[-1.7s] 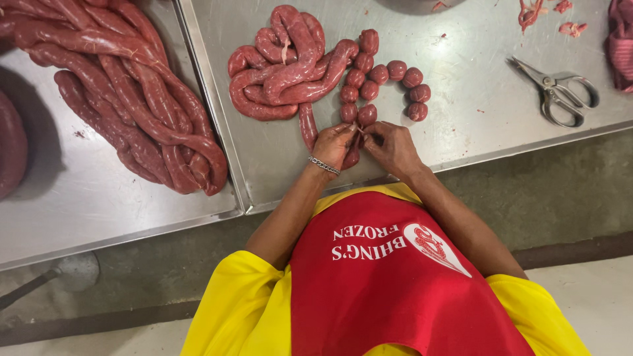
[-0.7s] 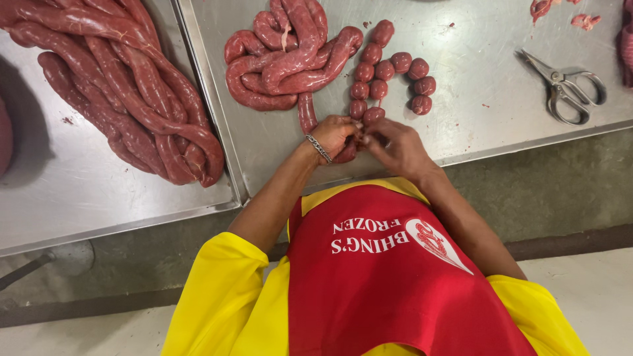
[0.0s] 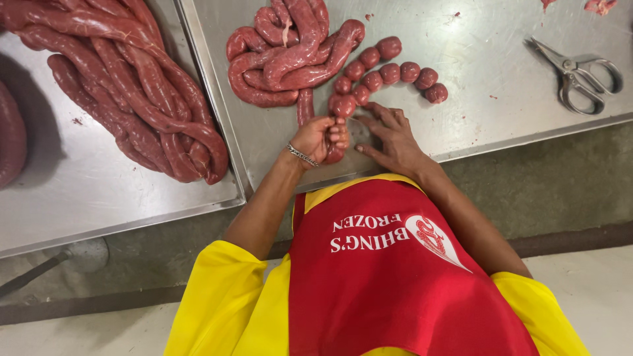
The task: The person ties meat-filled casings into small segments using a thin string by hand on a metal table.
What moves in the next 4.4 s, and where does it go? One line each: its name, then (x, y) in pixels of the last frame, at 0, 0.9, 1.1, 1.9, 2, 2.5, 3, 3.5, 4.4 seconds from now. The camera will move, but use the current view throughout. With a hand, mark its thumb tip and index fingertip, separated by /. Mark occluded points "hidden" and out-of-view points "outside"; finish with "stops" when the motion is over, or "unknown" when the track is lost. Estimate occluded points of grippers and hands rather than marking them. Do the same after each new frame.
chain of small round sausage links: (388, 73) (374, 69) (360, 72) (377, 82) (375, 81) (382, 81) (393, 87) (385, 86) (363, 82)
long meat-filled sausage casing: (290, 57) (285, 60) (282, 59) (273, 61) (271, 61) (277, 60) (286, 57) (282, 63) (286, 63)
thin white string: hidden (501, 127) (535, 88) (527, 116) (510, 119) (487, 176) (447, 213) (439, 182) (431, 133)
left hand: (340, 123)/(339, 126) (341, 122)/(343, 123) (340, 121)/(341, 123) (340, 117)/(346, 115) (339, 116)/(345, 114) (345, 118)/(346, 121) (343, 118)/(342, 124) (336, 122)/(338, 126) (349, 125)/(358, 126)
right hand: (362, 148)/(362, 122) (419, 106)/(446, 67) (383, 72)/(373, 31) (354, 139)/(319, 106) (357, 152)/(324, 117) (496, 199)/(493, 199) (460, 217)/(460, 221) (457, 183)/(482, 155) (366, 151)/(326, 131)

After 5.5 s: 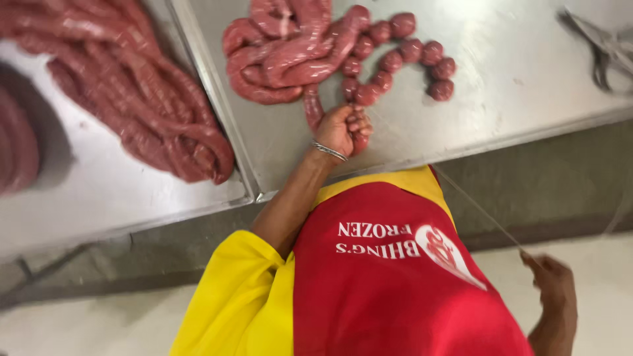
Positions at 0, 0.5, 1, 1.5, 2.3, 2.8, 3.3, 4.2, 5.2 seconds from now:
chain of small round sausage links: (394, 61) (391, 53) (392, 56) (390, 57) (401, 50) (405, 43) (403, 51) (431, 26) (396, 45)
long meat-filled sausage casing: (289, 54) (291, 53) (301, 39) (298, 49) (306, 47) (296, 46) (302, 55) (304, 41) (304, 37)
thin white string: (485, 213) (494, 176) (515, 142) (581, 111) (439, 144) (499, 213) (555, 191) (567, 148) outside
left hand: (355, 104)/(356, 109) (355, 105)/(356, 110) (349, 104)/(351, 109) (350, 107)/(354, 112) (367, 100)/(370, 104) (367, 101)/(366, 109) (375, 103)/(380, 115) (401, 105)/(407, 95) (386, 106)/(401, 109)
right hand: (524, 248)/(525, 254) (526, 167)/(559, 145) (592, 142)/(576, 147) (456, 106)/(474, 46) (461, 162)/(454, 142) (502, 236)/(500, 231) outside/(632, 230) (598, 141)/(616, 117) (418, 30)/outside

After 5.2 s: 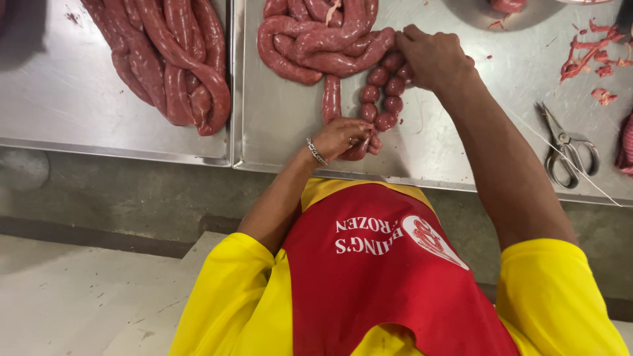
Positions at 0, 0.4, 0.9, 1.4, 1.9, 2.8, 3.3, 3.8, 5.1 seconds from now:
chain of small round sausage links: (390, 84) (411, 101) (389, 98) (383, 111) (419, 109) (430, 91) (439, 94) (437, 100) (434, 89)
long meat-filled sausage casing: (321, 40) (327, 49) (335, 43) (333, 44) (337, 45) (329, 51) (333, 52) (328, 46) (332, 35)
metal scissors: (566, 144) (566, 144) (566, 144) (566, 144) (566, 144) (566, 144) (566, 144) (566, 144) (514, 183)
thin white string: (559, 153) (559, 162) (559, 161) (554, 162) (511, 162) (470, 192) (444, 194) hidden (398, 156)
left hand: (364, 128)/(374, 138) (386, 126)/(389, 138) (379, 129)/(376, 144) (377, 132)/(371, 146) (371, 129)/(375, 138) (408, 120)/(411, 130) (401, 122)/(408, 120) (387, 129)/(389, 132) (372, 126)/(379, 127)
right hand: (410, 83)/(407, 44) (434, 103)/(431, 59) (408, 103)/(405, 66) (405, 108)/(395, 66) (375, 169)/(356, 115) (413, 208)/(378, 187) (448, 208)/(449, 189) (477, 265)/(473, 258) (512, 218)/(500, 191)

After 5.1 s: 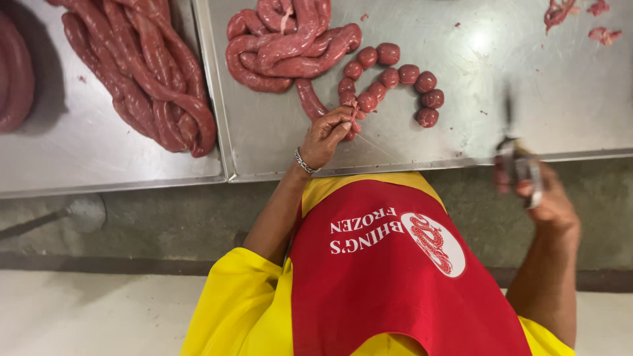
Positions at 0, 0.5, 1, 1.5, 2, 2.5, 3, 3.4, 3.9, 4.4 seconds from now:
chain of small round sausage links: (390, 77) (393, 81) (382, 75) (382, 75) (384, 71) (582, 93) hidden hidden hidden hidden
long meat-filled sausage casing: (287, 47) (285, 48) (283, 45) (276, 46) (286, 32) (285, 37) (282, 22) (275, 40) (244, 42) (253, 62)
metal scissors: (514, 150) (403, 159) (458, 152) (541, 105) (517, 111) stops
thin white string: (381, 148) (371, 149) (361, 151) (351, 153) outside outside outside hidden hidden hidden
left hand: (348, 124)/(356, 123) (354, 128)/(356, 138) (338, 120)/(344, 128) (314, 127)/(321, 126) (338, 133)/(343, 131) (337, 127)/(342, 122) (329, 122)/(334, 120) (318, 136)/(325, 134) (283, 144)/(291, 141) (284, 134)/(290, 134)
right hand: (517, 189)/(503, 161) (421, 188)/(402, 178) (450, 158)/(450, 157) (495, 119)/(500, 98) (373, 119)/(372, 109) outside/(618, 47) outside (345, 172)/(336, 118) (587, 133)/(581, 140) (385, 172)/(394, 180)

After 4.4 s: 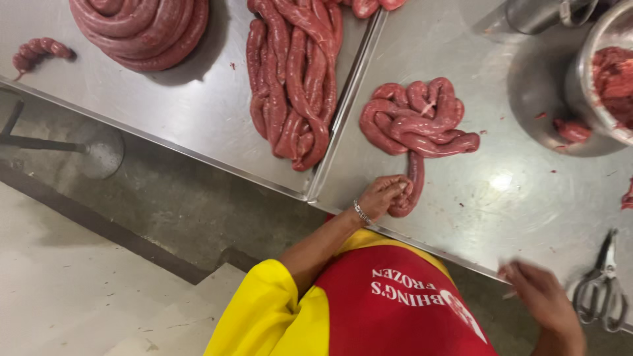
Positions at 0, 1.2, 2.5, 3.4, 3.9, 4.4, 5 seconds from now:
long meat-filled sausage casing: (415, 123) (423, 106) (414, 101) (415, 105) (411, 98) (421, 100) (443, 115)
thin white string: hidden (421, 185) (420, 189) (470, 212) hidden hidden hidden
left hand: (405, 187)/(410, 189) (405, 181)/(412, 180) (417, 182)/(422, 170) (418, 175)/(424, 181) (380, 142)/(383, 107) (383, 128)/(394, 102) (419, 126)/(435, 88)
right hand: (490, 263)/(488, 273) (422, 175)/(417, 176) (427, 196)/(425, 195) (500, 227)/(500, 235) (481, 192)/(511, 177) (457, 196)/(449, 173) (448, 170)/(481, 144)

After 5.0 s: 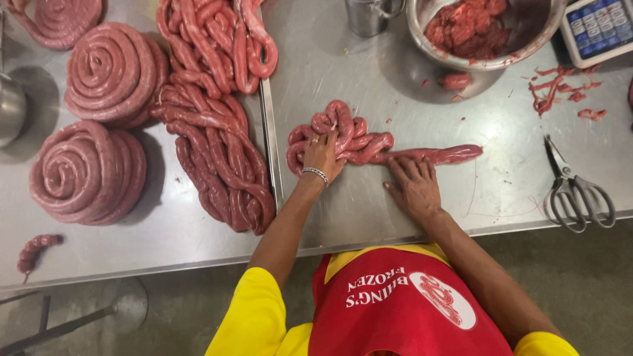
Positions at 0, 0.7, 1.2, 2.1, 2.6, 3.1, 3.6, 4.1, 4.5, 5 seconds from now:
long meat-filled sausage casing: (354, 144) (339, 134) (349, 135) (316, 182) (314, 185) (325, 181) (328, 180) (318, 188) (318, 191) (320, 185)
left hand: (345, 160)/(336, 128) (294, 77)/(267, 57) (393, 188)/(391, 168) (357, 229)/(345, 226) (357, 229)/(348, 221) (351, 232)/(339, 224) (347, 219)/(334, 214) (337, 216)/(327, 211) stops
right hand: (385, 183)/(393, 150) (431, 227)/(427, 214) (443, 220)/(442, 208) (386, 226)/(374, 195) (357, 224)/(363, 216) (378, 205)/(391, 206) (390, 195)/(401, 192) (305, 149)/(299, 135) (316, 157)/(309, 151) (406, 134)/(397, 129)

